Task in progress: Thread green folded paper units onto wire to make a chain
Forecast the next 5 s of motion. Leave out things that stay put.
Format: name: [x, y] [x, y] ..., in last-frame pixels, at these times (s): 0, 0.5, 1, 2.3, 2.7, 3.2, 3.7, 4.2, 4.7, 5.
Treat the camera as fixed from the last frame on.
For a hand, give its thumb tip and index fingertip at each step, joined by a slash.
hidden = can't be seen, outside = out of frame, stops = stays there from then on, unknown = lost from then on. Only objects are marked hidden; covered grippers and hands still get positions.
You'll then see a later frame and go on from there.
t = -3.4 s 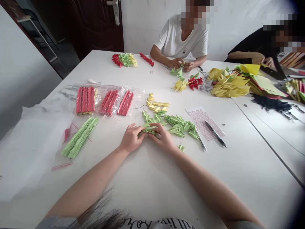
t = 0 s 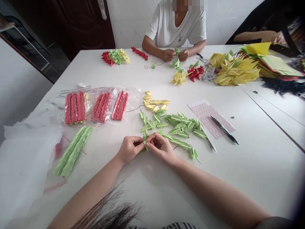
left hand: [149, 145]/[144, 150] [147, 139]/[144, 147] [148, 142]/[145, 143] [145, 135]/[141, 139] [150, 140]/[146, 141] [145, 138]/[142, 134] [147, 140]/[144, 134] [146, 141]/[148, 137] [144, 139]/[145, 133] [144, 135]/[142, 136]
right hand: [145, 145]/[148, 143] [147, 141]/[148, 137] [147, 140]/[151, 141] [146, 143]/[146, 142] [158, 134]/[156, 136] [158, 135]/[156, 138] [151, 140]/[150, 134] [149, 140]/[150, 142] [149, 142]/[148, 141] [149, 139]/[148, 142]

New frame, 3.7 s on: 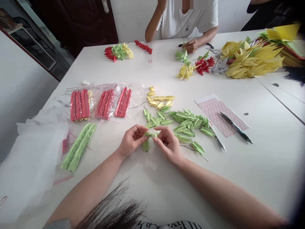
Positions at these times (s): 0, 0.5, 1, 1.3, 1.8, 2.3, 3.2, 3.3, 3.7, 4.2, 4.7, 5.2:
left hand: [150, 137]/[147, 131] [150, 138]/[151, 134] [148, 136]/[148, 130] [147, 132]/[146, 133] [147, 134]/[147, 133] [148, 134]/[147, 136] [147, 133]/[147, 134] [147, 133]/[147, 134] [149, 134]/[148, 134] [149, 135]/[147, 137] [149, 137]/[146, 139] [152, 142]/[151, 131]
right hand: [154, 137]/[154, 131] [153, 137]/[154, 139] [153, 139]/[152, 138] [152, 136]/[152, 139] [152, 135]/[151, 134] [152, 135]/[153, 137] [153, 134]/[154, 136] [153, 134]/[153, 136] [153, 133]/[154, 136] [157, 131]/[156, 139] [157, 132]/[156, 139] [155, 134]/[157, 140]

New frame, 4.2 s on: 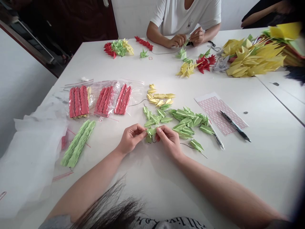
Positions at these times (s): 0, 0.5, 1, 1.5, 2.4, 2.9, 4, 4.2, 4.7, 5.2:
string of green folded paper units: [151, 133] [151, 135] [152, 135] [154, 137] [146, 130] [147, 132] [147, 133] [145, 129] [145, 130] [147, 133]
thin metal needle: [204, 155] [204, 155] [204, 155] [204, 155] hidden hidden [147, 150] [145, 149] [151, 148] [149, 146]
left hand: [149, 132]/[146, 134] [149, 135]/[145, 136] [151, 140]/[150, 128] [148, 139]/[156, 134] [145, 129]/[144, 126] [146, 130]/[145, 127] [141, 133]/[146, 132] [138, 131]/[142, 129] [140, 132]/[144, 124] [141, 134]/[147, 129]
right hand: [157, 128]/[156, 136] [156, 129]/[156, 137] [155, 132]/[156, 138] [156, 130]/[157, 128] [194, 147]/[194, 144] [200, 141]/[198, 142] [159, 152]/[144, 148] [150, 146]/[144, 151] [160, 148]/[152, 152] [154, 148]/[151, 150]

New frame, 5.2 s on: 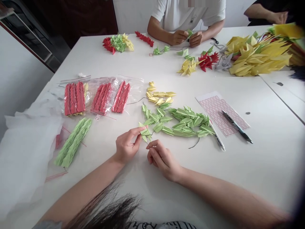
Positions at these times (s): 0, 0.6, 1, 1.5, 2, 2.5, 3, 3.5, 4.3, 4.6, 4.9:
string of green folded paper units: [145, 133] [147, 137] [150, 138] [150, 138] [152, 138] [150, 137] stops
left hand: [139, 134]/[145, 129] [140, 135]/[147, 131] [144, 138]/[152, 133] [145, 138]/[152, 134] [147, 141]/[152, 138] [144, 139]/[151, 137] [143, 137]/[150, 138] [141, 138]/[150, 139] [139, 138]/[147, 139] stops

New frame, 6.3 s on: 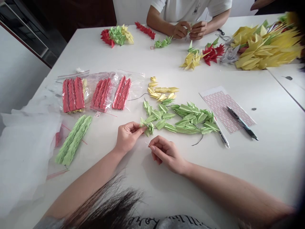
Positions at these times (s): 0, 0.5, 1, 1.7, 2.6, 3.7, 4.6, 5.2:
string of green folded paper units: [148, 128] [148, 129] [149, 130] [146, 130] [143, 125] [154, 134] stops
thin metal needle: [148, 145] [147, 145] [147, 146] [144, 153] [150, 148] [146, 157] stops
left hand: [149, 127]/[144, 129] [147, 126]/[145, 129] [149, 128]/[145, 131] [141, 122]/[143, 128] [142, 125]/[139, 122] [149, 140]/[154, 124] [150, 137]/[152, 138] [152, 135]/[149, 139]
right hand: [151, 145]/[151, 149] [151, 146]/[151, 150] [150, 147]/[150, 150] [151, 157]/[146, 159] [151, 150]/[151, 148] [155, 136]/[155, 135] [156, 134]/[153, 137] [156, 133]/[155, 138]

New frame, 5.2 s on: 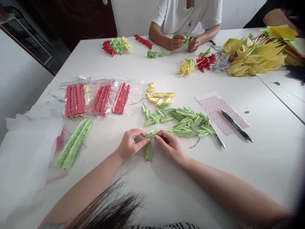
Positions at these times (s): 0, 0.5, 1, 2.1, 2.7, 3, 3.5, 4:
left hand: [150, 138]/[148, 141] [152, 139]/[149, 146] [153, 137]/[148, 144] [152, 136]/[147, 141] [151, 134]/[149, 139] [148, 131]/[147, 140] [150, 136]/[148, 140] [151, 135]/[147, 140]
right hand: [154, 135]/[154, 141] [152, 138]/[160, 144] [154, 136]/[156, 139] [155, 134]/[159, 138] [158, 130]/[158, 141] [154, 135]/[158, 139] [152, 136]/[154, 138] [152, 135]/[156, 138]

